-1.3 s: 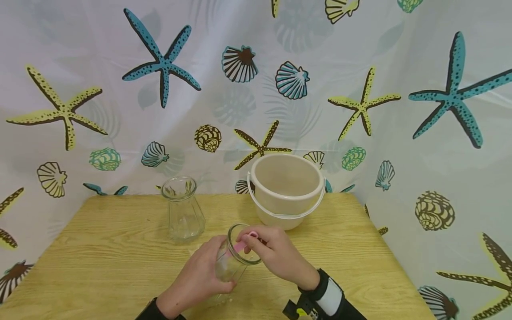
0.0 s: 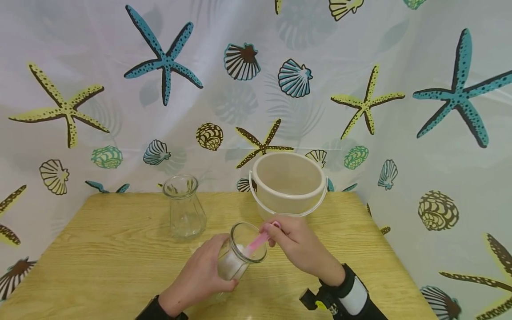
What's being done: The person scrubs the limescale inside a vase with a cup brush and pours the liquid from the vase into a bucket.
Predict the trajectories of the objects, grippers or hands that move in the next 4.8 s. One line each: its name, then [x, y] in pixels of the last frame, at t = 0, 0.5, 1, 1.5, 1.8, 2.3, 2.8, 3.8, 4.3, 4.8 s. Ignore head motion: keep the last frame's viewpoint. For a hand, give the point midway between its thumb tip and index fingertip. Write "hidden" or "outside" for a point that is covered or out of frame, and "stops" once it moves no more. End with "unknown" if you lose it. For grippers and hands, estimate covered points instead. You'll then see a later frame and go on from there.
clear glass vase: [236, 260] [237, 260] [237, 260] [235, 260] [234, 260] [234, 259] [234, 259] [235, 259] [232, 255] [239, 234]
pink cup brush with white sponge head: [253, 246] [263, 235] [292, 222] [301, 221] [283, 235] [267, 261] [266, 271] [268, 276] stops
left hand: [238, 253] [239, 254] [239, 253] [238, 252] [236, 252] [236, 252] [236, 252] [236, 252] [236, 250] [241, 230]
right hand: [264, 227] [276, 219] [317, 204] [320, 209] [287, 231] [274, 271] [275, 292] [244, 258] [237, 249] [239, 228]

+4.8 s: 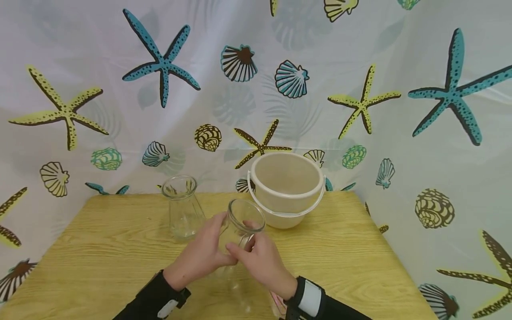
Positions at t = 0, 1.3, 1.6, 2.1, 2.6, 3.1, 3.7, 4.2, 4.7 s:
clear glass vase: [237, 234] [250, 176] [254, 174] [257, 174] [249, 172] [233, 181] [223, 195] stops
left hand: [239, 230] [260, 168] [269, 163] [270, 168] [259, 161] [232, 175] [223, 188] stops
right hand: [237, 228] [263, 169] [266, 168] [270, 170] [258, 168] [235, 173] [227, 185] stops

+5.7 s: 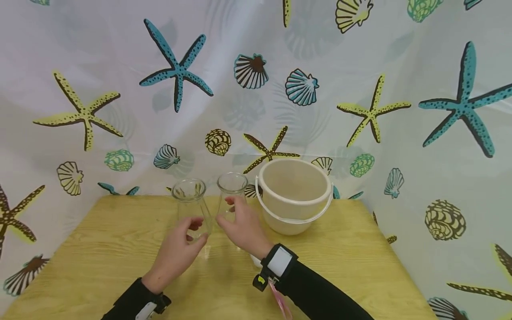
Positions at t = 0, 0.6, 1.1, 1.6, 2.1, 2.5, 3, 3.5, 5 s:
clear glass vase: [193, 210] [193, 210] [192, 211] [191, 211] [194, 212] [199, 222] [232, 231] [272, 233] [284, 246]
left hand: [210, 222] [181, 214] [191, 211] [195, 210] [198, 213] [206, 220] [236, 228] [275, 229] [285, 242]
right hand: [225, 204] [207, 201] [203, 201] [203, 201] [204, 203] [208, 214] [234, 220] [273, 222] [284, 233]

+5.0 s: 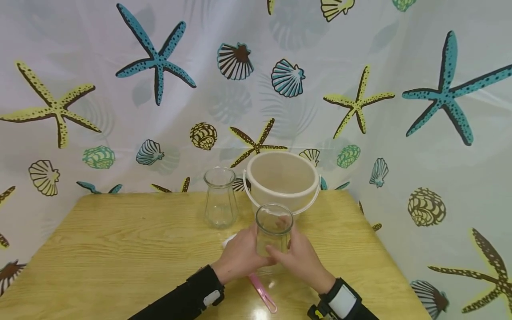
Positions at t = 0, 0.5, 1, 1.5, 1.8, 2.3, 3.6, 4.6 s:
clear glass vase: [272, 240] [257, 245] [247, 250] stops
pink cup brush with white sponge head: [250, 275] [250, 275] [250, 275] [250, 275] [227, 285] [226, 284] [222, 250] [236, 199]
left hand: [274, 236] [258, 241] [250, 245] [232, 272] [242, 297] [244, 309] [233, 264] [225, 200]
right hand: [272, 227] [255, 231] [245, 239] stops

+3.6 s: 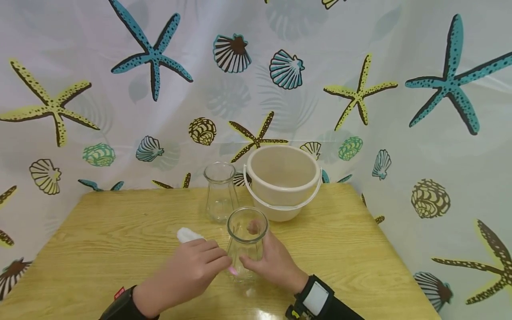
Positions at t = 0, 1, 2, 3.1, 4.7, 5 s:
pink cup brush with white sponge head: [208, 251] [221, 197] [246, 215] [251, 241] [247, 237] [250, 235]
left hand: [233, 260] [221, 196] [247, 204] [262, 225] stops

